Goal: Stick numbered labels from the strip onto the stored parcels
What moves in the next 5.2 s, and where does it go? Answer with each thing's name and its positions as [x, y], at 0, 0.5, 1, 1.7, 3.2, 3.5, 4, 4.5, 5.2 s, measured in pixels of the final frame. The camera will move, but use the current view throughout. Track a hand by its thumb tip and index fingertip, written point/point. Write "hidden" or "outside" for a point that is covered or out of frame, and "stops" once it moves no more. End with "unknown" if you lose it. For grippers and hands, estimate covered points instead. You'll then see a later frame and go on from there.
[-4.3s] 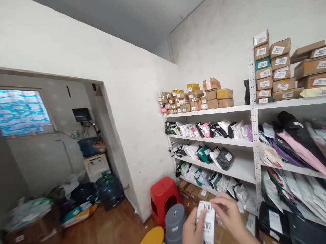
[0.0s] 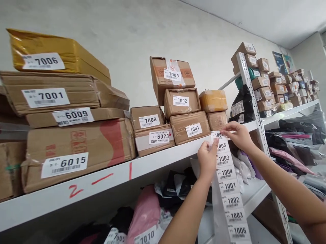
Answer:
strip of numbered labels: [228, 187] [236, 176] [228, 162] [227, 169] [220, 179] [220, 180] [218, 179] [220, 182] [230, 210]
small box wrapped in yellow tape: [213, 101] [213, 101] [213, 101] [213, 101] [220, 93] [219, 93] [220, 92] [210, 100] [215, 101]
number label 1004: [218, 135] [217, 125] stops
number label 1005: [221, 146] [223, 139] [220, 120] [214, 100] [226, 114] [226, 115] [226, 115] [214, 98] [215, 100]
left hand: [219, 139]/[214, 150] [220, 141]/[222, 147] [217, 119]/[216, 126] [219, 135]/[215, 142] [219, 153]/[215, 160] [218, 153]/[215, 160] [217, 153]/[214, 159] [216, 155]/[213, 160] [218, 169]/[216, 174]
right hand: [219, 131]/[221, 133] [216, 126]/[217, 123] [221, 118]/[220, 119] [213, 98]/[216, 88] [213, 112]/[225, 98] [213, 113]/[225, 99] [213, 114]/[227, 100] [206, 100]/[213, 87] [217, 141]/[213, 136]

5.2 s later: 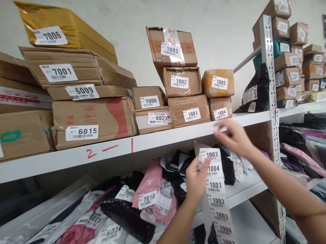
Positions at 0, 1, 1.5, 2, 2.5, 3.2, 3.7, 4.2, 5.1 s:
strip of numbered labels: [216, 197] [240, 224] [247, 206] [261, 192] [270, 197] outside outside outside outside
left hand: [211, 157]/[211, 161] [203, 161]/[209, 158] [226, 150]/[228, 152] [240, 148]/[248, 149] [258, 177]/[262, 182] outside unknown
right hand: [213, 130]/[212, 123] [240, 187]/[238, 188] [248, 183]/[245, 186] [262, 176]/[259, 177] [271, 183]/[267, 187] outside outside outside outside

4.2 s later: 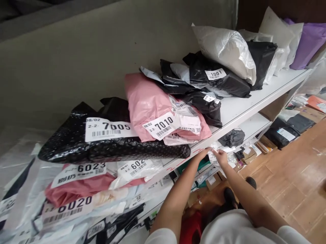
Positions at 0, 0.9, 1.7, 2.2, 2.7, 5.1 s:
strip of numbered labels: [214, 159] [230, 152] [232, 162] [263, 166] [249, 158] [243, 162]
left hand: [210, 147]/[209, 144] [228, 138]/[229, 139] [226, 139]/[228, 140] [255, 158]/[254, 163] [226, 150]/[227, 146] [236, 149]/[234, 144]
right hand: [211, 150]/[217, 155] [230, 138]/[231, 143] [234, 150]/[237, 159] [264, 156]/[261, 160] [248, 152]/[246, 156] [240, 152]/[242, 156]

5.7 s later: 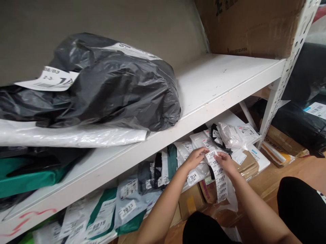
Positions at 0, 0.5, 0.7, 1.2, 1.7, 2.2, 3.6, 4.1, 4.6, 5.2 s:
strip of numbered labels: [219, 178] [219, 180] [220, 181] [220, 180] [229, 171] [225, 172] [224, 174] [223, 170] [219, 168] [229, 170]
left hand: [206, 156]/[211, 155] [210, 157]/[210, 157] [210, 156]/[210, 156] [211, 159]/[210, 157] [214, 143]/[215, 141] [214, 147]/[216, 147] [218, 149]/[216, 148] [214, 149]/[216, 150] [215, 145]/[215, 146] [212, 144]/[215, 135]
right hand: [213, 155]/[212, 158] [212, 158]/[211, 161] [212, 158]/[212, 163] [215, 163]/[222, 169] [223, 157]/[224, 156] [220, 154]/[219, 147] [219, 153]/[226, 160] [222, 150]/[219, 151] [217, 146]/[219, 153] [230, 157]/[232, 161]

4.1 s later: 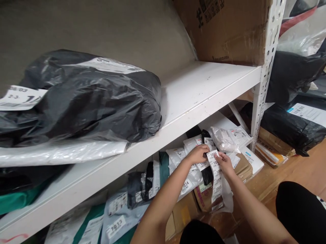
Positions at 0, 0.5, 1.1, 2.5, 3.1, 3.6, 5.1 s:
strip of numbered labels: [216, 176] [214, 174] [223, 176] [225, 167] [231, 167] [240, 167] [243, 181]
number label 1007: hidden hidden [221, 162] [221, 148] [221, 147] [220, 148] [227, 172]
left hand: [207, 154]/[210, 156] [209, 151]/[209, 151] [206, 150]/[209, 140] [220, 145]/[219, 148] [220, 147]/[219, 147] [220, 149]/[219, 149] [227, 177]/[226, 175]
right hand: [214, 155]/[213, 156] [210, 151]/[213, 158] [223, 162]/[225, 166] [224, 149]/[227, 158] [232, 158]/[233, 162] [237, 147]/[235, 152] [230, 176]/[232, 174]

